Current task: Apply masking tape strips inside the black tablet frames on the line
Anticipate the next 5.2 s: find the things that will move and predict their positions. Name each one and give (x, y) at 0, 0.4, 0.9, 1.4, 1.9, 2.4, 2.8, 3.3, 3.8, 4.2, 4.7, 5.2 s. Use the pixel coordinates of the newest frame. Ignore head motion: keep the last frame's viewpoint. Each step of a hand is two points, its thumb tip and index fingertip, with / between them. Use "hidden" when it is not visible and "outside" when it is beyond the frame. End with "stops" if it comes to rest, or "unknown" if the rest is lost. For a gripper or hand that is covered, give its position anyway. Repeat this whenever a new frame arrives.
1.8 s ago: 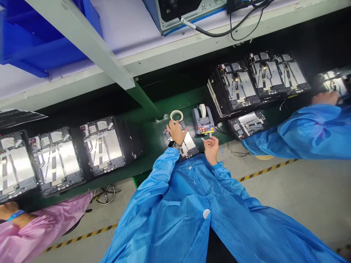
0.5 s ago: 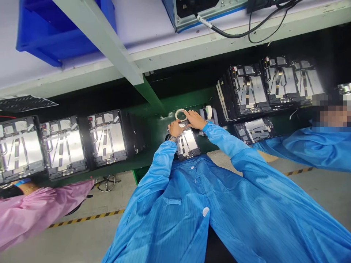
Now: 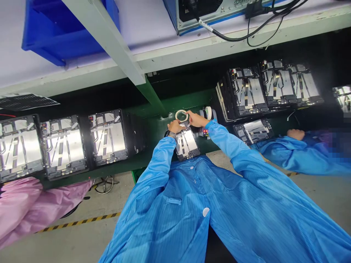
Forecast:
left hand: (186, 128)/(181, 123) (187, 129)/(181, 124) (186, 128)/(181, 124) (186, 128)/(181, 123) (177, 123)/(174, 120) (170, 136)/(167, 133) (172, 135)/(170, 133) (172, 134)/(168, 133) (171, 136)/(169, 131) (171, 136)/(172, 132) stops
right hand: (190, 124)/(185, 114) (188, 127)/(181, 118) (187, 128)/(181, 117) (189, 126)/(185, 108) (187, 131)/(187, 122) (177, 133)/(172, 125) (174, 132)/(166, 126) (174, 137)/(173, 132) (173, 134)/(172, 134) (175, 132)/(172, 134) (177, 136)/(175, 136) (178, 138)/(173, 135)

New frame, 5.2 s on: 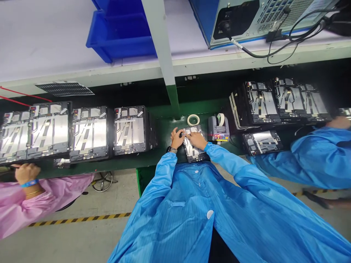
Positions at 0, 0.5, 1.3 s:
left hand: (184, 136)/(185, 133) (185, 135)/(185, 133) (187, 146)/(181, 141)
right hand: (191, 139)/(185, 135) (201, 140)/(199, 135) (199, 148)/(200, 141)

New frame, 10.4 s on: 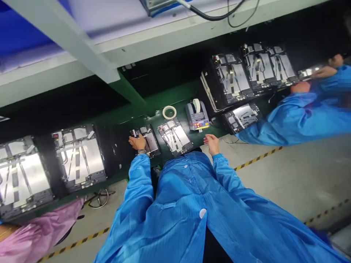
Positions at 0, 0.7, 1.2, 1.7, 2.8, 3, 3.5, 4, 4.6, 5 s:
masking tape strip: hidden (207, 131) (211, 134) (200, 119) hidden hidden hidden hidden hidden hidden
right hand: (206, 135)/(206, 135) (203, 131)/(207, 134) (204, 137)/(210, 135) (195, 123)/(198, 115) (179, 119)/(174, 107) (181, 118)/(174, 110) (181, 120)/(173, 111) (179, 122)/(173, 110) (179, 115)/(174, 102) (169, 132)/(165, 122)

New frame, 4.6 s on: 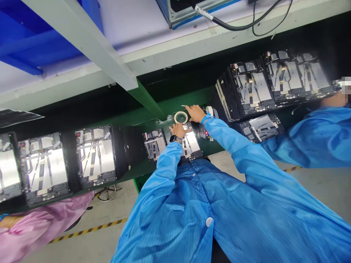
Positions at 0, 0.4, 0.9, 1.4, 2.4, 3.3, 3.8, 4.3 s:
left hand: (191, 130)/(185, 125) (165, 134)/(165, 129) (173, 136)/(170, 133) (173, 136)/(171, 133) unknown
right hand: (190, 121)/(186, 108) (178, 138)/(175, 128) (176, 133)/(169, 126) (177, 131)/(169, 127) (177, 133)/(168, 130) (176, 140)/(174, 136) (177, 136)/(175, 136) (179, 133)/(176, 135)

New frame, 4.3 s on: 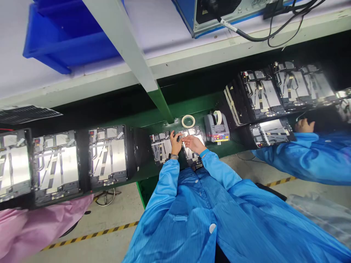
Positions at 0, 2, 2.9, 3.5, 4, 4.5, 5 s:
black tablet frame with silver plate: (194, 148) (162, 149) stops
right hand: (187, 135)/(185, 137) (171, 162)/(172, 153) (220, 143)/(223, 146) (210, 143)/(212, 135) (198, 128)/(192, 118) (197, 130)/(192, 119) (198, 133)/(192, 123)

